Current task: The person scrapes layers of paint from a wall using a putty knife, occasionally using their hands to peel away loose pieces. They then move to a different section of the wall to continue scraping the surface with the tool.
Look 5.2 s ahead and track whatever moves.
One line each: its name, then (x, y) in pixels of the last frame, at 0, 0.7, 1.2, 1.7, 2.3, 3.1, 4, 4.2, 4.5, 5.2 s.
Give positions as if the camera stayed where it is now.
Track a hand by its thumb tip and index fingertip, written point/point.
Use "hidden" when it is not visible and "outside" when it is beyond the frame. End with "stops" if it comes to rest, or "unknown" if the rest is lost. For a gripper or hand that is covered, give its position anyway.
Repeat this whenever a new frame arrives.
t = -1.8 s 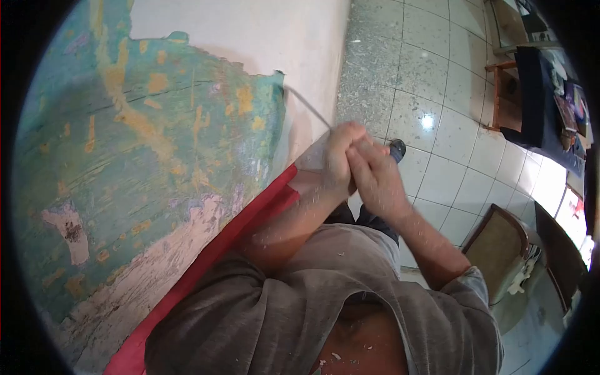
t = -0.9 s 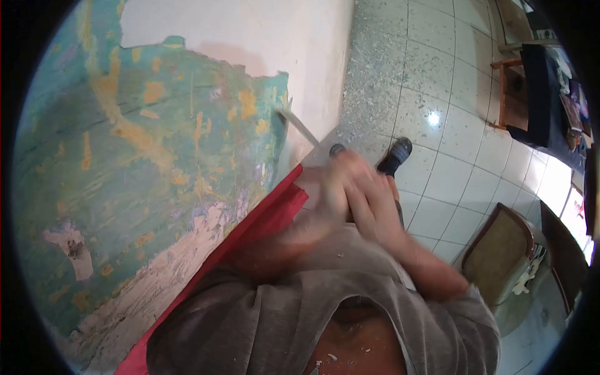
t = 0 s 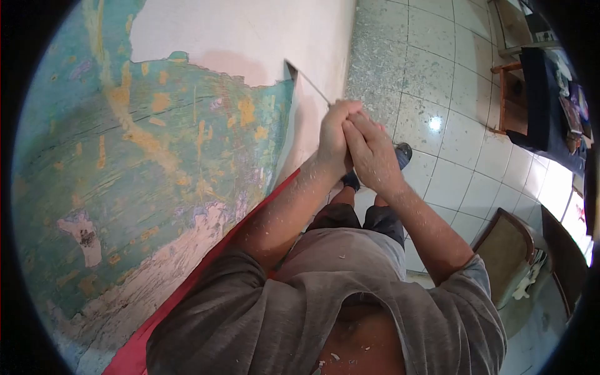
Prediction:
metal putty knife: (318, 90) (303, 146) (314, 123) (309, 145) (324, 129) (318, 127) (298, 204) (293, 202) (302, 217) (308, 178)
left hand: (351, 100)/(358, 118) (346, 164)/(353, 188) (349, 138)/(356, 158) (347, 159)/(355, 180) (360, 147)/(367, 166) (359, 139)/(371, 159) (338, 222)/(351, 237) (340, 218)/(350, 234) (353, 244)/(357, 260) (338, 192)/(350, 206)
right hand: (347, 125)/(344, 123) (331, 195)/(329, 192) (340, 165)/(337, 168) (348, 190)/(341, 187) (359, 173)/(355, 175) (356, 164)/(351, 157) (330, 255)/(321, 240) (322, 250)/(317, 241) (334, 268)/(328, 262) (334, 236)/(330, 226)

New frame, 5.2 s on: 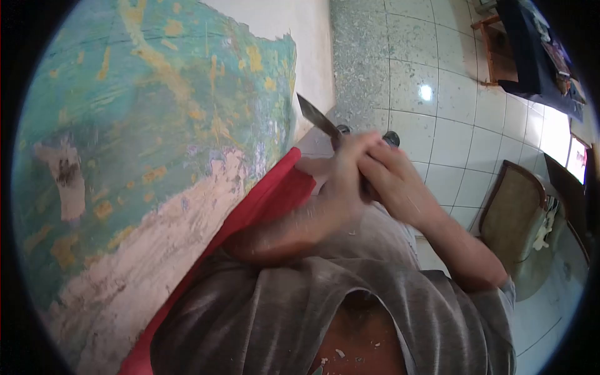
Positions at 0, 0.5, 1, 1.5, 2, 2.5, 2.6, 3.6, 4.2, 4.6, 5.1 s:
metal putty knife: (323, 123) (318, 144) (328, 133) (326, 132) (313, 115) (327, 108) (336, 105) (318, 103) (326, 85) (340, 89) (327, 107)
left hand: (358, 133)/(373, 147) (370, 141)/(390, 161) (377, 138)/(392, 155) (372, 133)/(392, 152) (355, 115)/(373, 135) (373, 104)/(388, 113) (385, 104)/(400, 115) (358, 103)/(380, 115) (366, 99)/(380, 104) (387, 93)/(396, 105) (363, 107)/(377, 113)
right hand: (364, 179)/(357, 171) (366, 190)/(355, 183) (373, 187)/(363, 179) (369, 191)/(363, 178) (353, 171)/(345, 156) (370, 153)/(362, 148) (381, 153)/(372, 148) (357, 135)/(358, 139) (361, 121)/(356, 114) (384, 118)/(379, 125) (362, 129)/(359, 132)

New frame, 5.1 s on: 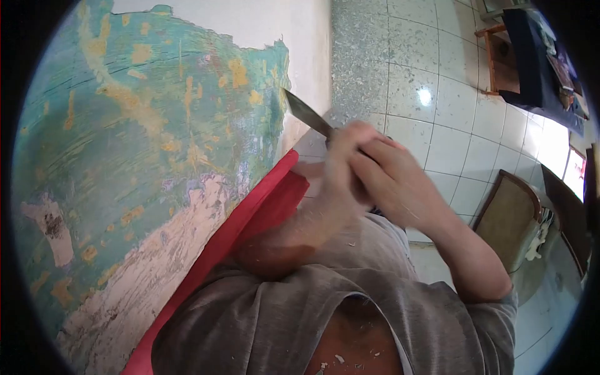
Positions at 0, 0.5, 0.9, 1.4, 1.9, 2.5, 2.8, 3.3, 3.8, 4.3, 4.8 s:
metal putty knife: (315, 121) (308, 105) (310, 117) (315, 129) (336, 160) (307, 131) (312, 135) (298, 157) (313, 99) (322, 84) (307, 70)
left hand: (352, 122)/(367, 128) (337, 112)/(349, 121) (341, 118)/(360, 132) (346, 128)/(368, 141) (394, 157)/(406, 181) (335, 132)/(342, 147) (352, 144)/(370, 164) (362, 174)/(394, 195) (345, 94)/(367, 120) (361, 93)/(375, 119) (346, 80)/(355, 96)
right hand: (349, 147)/(347, 148) (327, 139)/(330, 134) (340, 157)/(341, 153) (353, 164)/(351, 160) (388, 209)/(381, 216) (330, 167)/(330, 168) (349, 190)/(339, 173) (355, 236)/(337, 182) (358, 144)/(342, 123) (364, 132)/(356, 130) (355, 116)/(348, 111)

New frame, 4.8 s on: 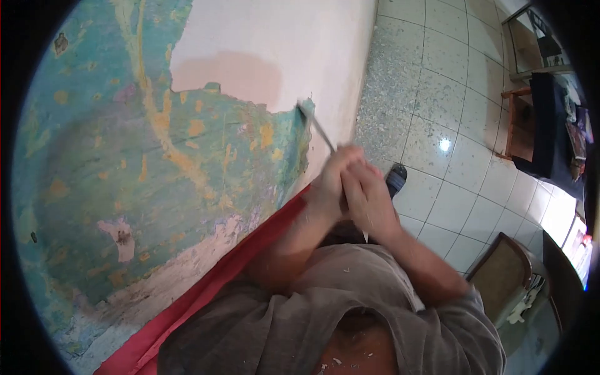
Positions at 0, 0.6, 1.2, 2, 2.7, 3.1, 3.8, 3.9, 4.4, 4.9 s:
metal putty knife: (323, 136) (337, 137) (323, 159) (323, 164) (312, 163) (306, 146) (313, 134) (316, 89) (328, 139) (305, 148)
left hand: (354, 150)/(358, 166) (368, 151)/(375, 168) (361, 185)/(366, 204) (357, 179)/(361, 198) (348, 173)/(352, 192) (347, 172)/(353, 189) (356, 151)/(361, 167) (352, 117)/(354, 131) (372, 161)/(372, 176) (342, 162)/(350, 182)
right hand: (353, 185)/(350, 178) (366, 183)/(358, 176) (355, 221)/(346, 208) (351, 206)/(348, 195) (343, 202)/(341, 192) (339, 205)/(335, 191) (349, 174)/(344, 165) (343, 146)/(340, 146) (360, 195)/(356, 190) (340, 200)/(337, 187)

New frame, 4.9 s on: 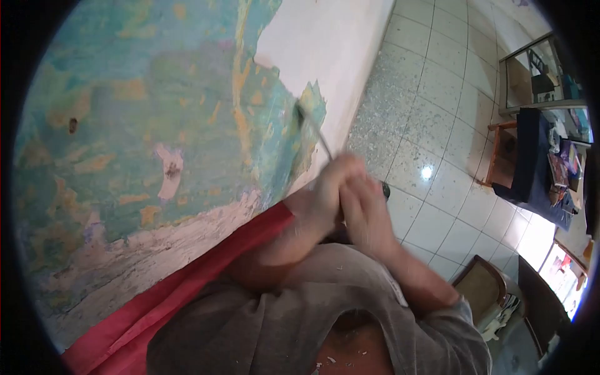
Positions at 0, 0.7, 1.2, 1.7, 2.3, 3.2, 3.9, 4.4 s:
metal putty knife: (322, 142) (326, 141) (342, 80) (321, 102) (322, 138) (319, 131) (327, 104) (326, 111)
left hand: (352, 157)/(356, 175) (364, 163)/(366, 177) (375, 104)/(375, 116) (351, 125)/(353, 139) (367, 157)/(364, 168) (350, 147)/(356, 167) (362, 124)/(368, 141) (367, 138)/(369, 155)
right hand: (348, 188)/(344, 179) (355, 185)/(348, 172) (362, 125)/(358, 132) (337, 159)/(331, 150) (352, 183)/(346, 160) (339, 182)/(331, 178) (351, 157)/(341, 152) (353, 164)/(340, 152)

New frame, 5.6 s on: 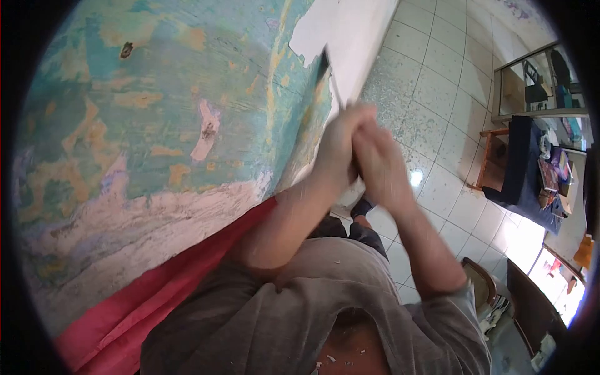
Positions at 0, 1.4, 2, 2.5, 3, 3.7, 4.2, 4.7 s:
metal putty knife: (337, 91) (351, 113) (369, 80) (361, 91) (342, 135) (358, 62) (349, 91) (344, 123)
left hand: (369, 109)/(370, 124) (390, 133)/(391, 148) (405, 107)/(407, 127) (401, 116)/(400, 131) (388, 167)/(388, 184) (403, 84)/(405, 104) (397, 122)/(400, 152) (392, 141)/(396, 162)
right hand: (356, 143)/(351, 142) (381, 166)/(370, 153) (394, 133)/(380, 130) (389, 148)/(376, 134) (375, 203)/(357, 192) (389, 130)/(378, 126) (383, 165)/(370, 140) (385, 208)/(373, 178)

